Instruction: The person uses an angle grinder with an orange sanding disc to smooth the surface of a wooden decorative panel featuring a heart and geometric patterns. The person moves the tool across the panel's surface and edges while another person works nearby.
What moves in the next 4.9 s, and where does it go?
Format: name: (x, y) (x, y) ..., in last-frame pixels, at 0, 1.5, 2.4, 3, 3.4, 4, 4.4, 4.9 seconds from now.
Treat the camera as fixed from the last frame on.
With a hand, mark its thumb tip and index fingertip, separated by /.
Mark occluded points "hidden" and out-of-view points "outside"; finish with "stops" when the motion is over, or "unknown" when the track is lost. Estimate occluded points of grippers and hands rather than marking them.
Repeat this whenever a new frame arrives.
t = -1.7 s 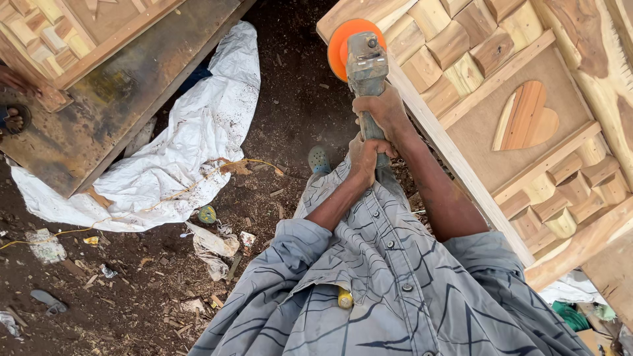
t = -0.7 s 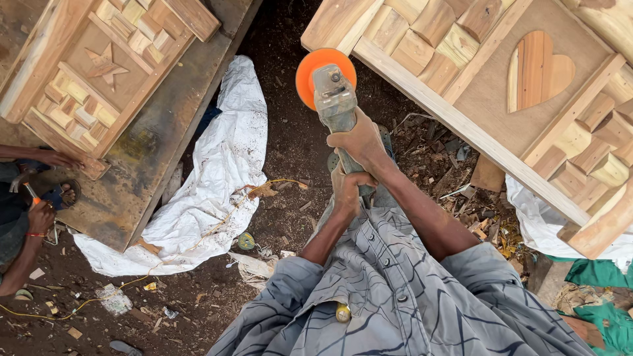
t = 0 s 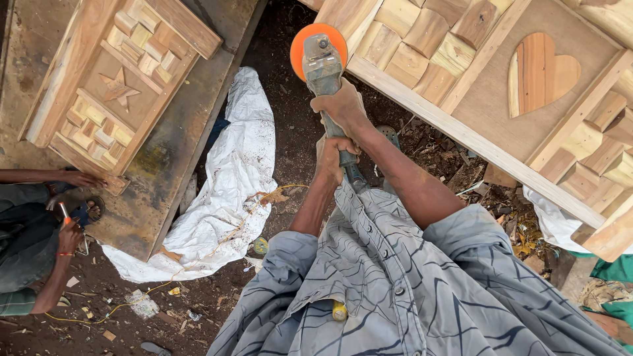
grey angle grinder with orange disc: (326, 84) (335, 124) (295, 129) (278, 127) (262, 131) (321, 147) (286, 130) (306, 112)
left hand: (352, 150)/(353, 149) (361, 177)/(360, 175) (339, 174)/(341, 177) (322, 169)/(323, 172) (312, 174)/(314, 175) (346, 204)/(347, 206) (320, 193)/(324, 189) (339, 169)/(340, 174)
right hand: (317, 105)/(324, 94) (317, 145)/(321, 134) (278, 158)/(282, 150) (262, 153)/(268, 148) (248, 160)/(252, 148) (304, 170)/(309, 156) (278, 161)/(288, 139) (295, 134)/(298, 122)

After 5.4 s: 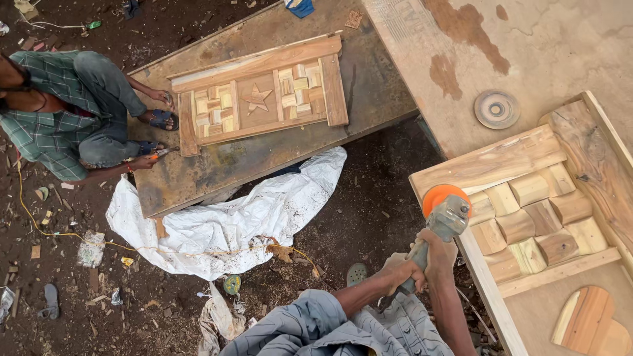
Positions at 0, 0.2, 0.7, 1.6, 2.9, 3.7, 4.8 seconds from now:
grey angle grinder with orange disc: (442, 223) (436, 219) (455, 232) (461, 232) (455, 229) (479, 279) (465, 247)
left hand: (420, 281)/(419, 283) (418, 272)/(419, 278) (424, 285)/(423, 284) (426, 280)/(426, 281) (419, 278)/(418, 279) (426, 319)/(425, 319) (422, 293)/(422, 293)
right hand: (424, 233)/(424, 234) (418, 226)/(421, 227) (433, 235)/(436, 233) (449, 234)/(456, 230) (446, 234)/(454, 230) (469, 277)/(475, 274) (455, 248)/(462, 246)

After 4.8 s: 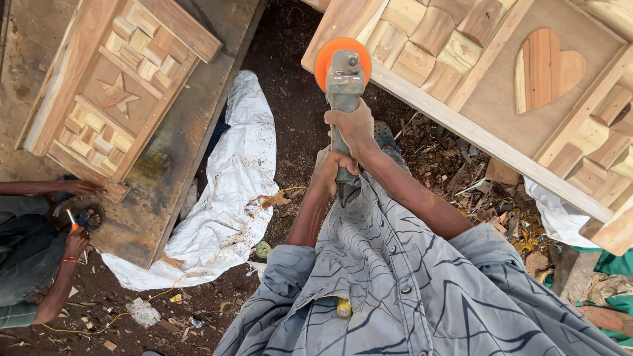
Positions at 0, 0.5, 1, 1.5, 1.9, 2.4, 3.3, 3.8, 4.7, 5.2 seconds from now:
grey angle grinder with orange disc: (344, 99) (299, 86) (301, 97) (301, 119) (353, 61) (291, 89) outside (311, 132) (353, 115) (399, 63)
left hand: (352, 166)/(352, 166) (320, 153)/(321, 153) (327, 165)/(328, 163) (338, 179)/(339, 177) (388, 125)/(391, 126) (353, 132)/(353, 132) (417, 56)/(427, 65) (376, 161)/(382, 161) (417, 140)/(430, 139) (455, 100)/(454, 101)
right hand: (330, 115)/(338, 103) (289, 110)/(304, 92) (290, 120)/(302, 105) (291, 140)/(298, 122) (337, 90)/(338, 80) (294, 116)/(292, 102) (370, 26)/(369, 27) (319, 158)/(314, 139) (363, 147)/(354, 128) (394, 94)/(391, 90)

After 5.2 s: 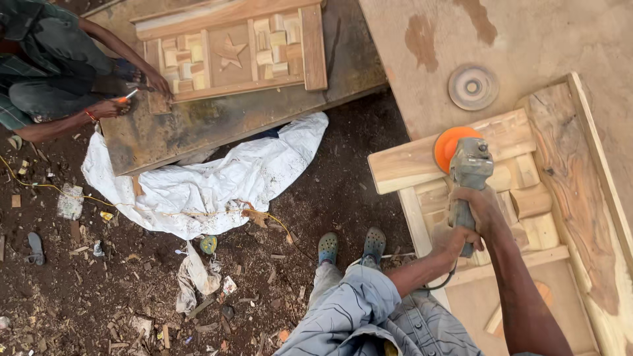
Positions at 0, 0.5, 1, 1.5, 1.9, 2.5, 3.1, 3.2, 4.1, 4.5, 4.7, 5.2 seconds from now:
grey angle grinder with orange disc: (468, 179) (412, 165) (489, 130) (505, 134) (462, 170) (384, 193) (435, 291) (438, 284) (400, 200) (395, 183) (399, 203) (379, 199)
left hand: (475, 239)/(473, 240) (428, 223)/(433, 228) (480, 192)/(481, 199) (488, 197)/(488, 206) (448, 233)/(449, 245) (363, 248)/(364, 254) (387, 308)/(378, 316) (387, 298)/(381, 305) (358, 232)/(357, 233) (354, 216)/(353, 217) (353, 235)/(353, 234) (337, 240)/(338, 241)
right hand: (452, 191)/(450, 187) (402, 180)/(404, 168) (478, 147)/(477, 143) (495, 149)/(492, 148) (447, 188)/(447, 182) (366, 203)/(375, 195) (419, 284)/(422, 283) (420, 277)/(421, 276) (384, 196)/(393, 194) (379, 180)/(388, 179) (382, 195)/(390, 193) (365, 199)/(376, 197)

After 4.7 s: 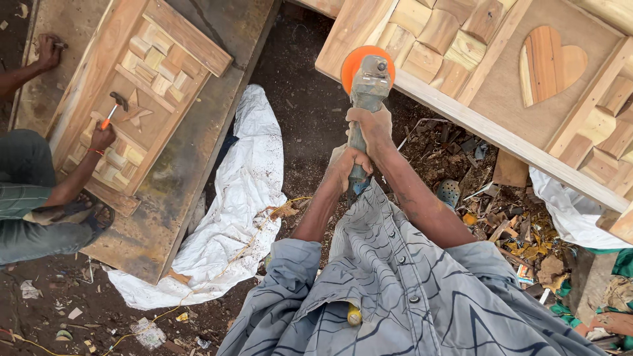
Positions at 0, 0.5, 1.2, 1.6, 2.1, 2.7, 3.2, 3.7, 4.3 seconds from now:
grey angle grinder with orange disc: (368, 101) (352, 116) (396, 125) (367, 108) (349, 120) (319, 113) (439, 179) (500, 200) (462, 164)
left hand: (366, 164)/(366, 162) (362, 180)/(363, 179) (387, 185)/(388, 188) (361, 166)/(362, 174) (349, 179)/(350, 179) (327, 173)/(328, 171) (416, 233)/(417, 238) (464, 239)/(464, 247) (438, 216)/(440, 218)
right hand: (347, 112)/(352, 103) (339, 131)/(346, 119) (377, 139)/(384, 129) (349, 123)/(356, 113) (337, 134)/(345, 124) (312, 129)/(320, 119) (432, 192)/(434, 185) (496, 208)/(494, 203) (465, 177)/(466, 168)

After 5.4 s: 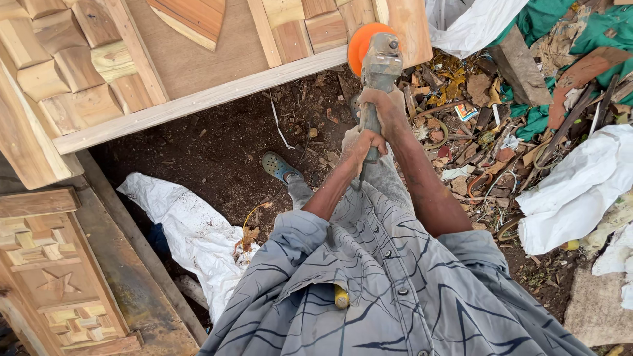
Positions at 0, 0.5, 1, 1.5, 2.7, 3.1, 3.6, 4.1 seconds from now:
grey angle grinder with orange disc: (379, 80) (404, 92) (413, 87) (384, 97) (180, 143) (171, 147) (214, 152) (293, 115)
left hand: (382, 148)/(383, 156) (398, 147)/(401, 159) (412, 147)/(418, 160) (390, 154)/(397, 164) (242, 182)/(246, 183) (235, 184)/(238, 184) (267, 192)/(271, 195) (321, 160)/(331, 172)
right hand: (366, 103)/(366, 102) (389, 105)/(389, 101) (401, 106)/(398, 106) (367, 120)/(365, 118) (164, 175)/(169, 158) (153, 180)/(156, 165) (197, 178)/(199, 163) (273, 138)/(276, 131)

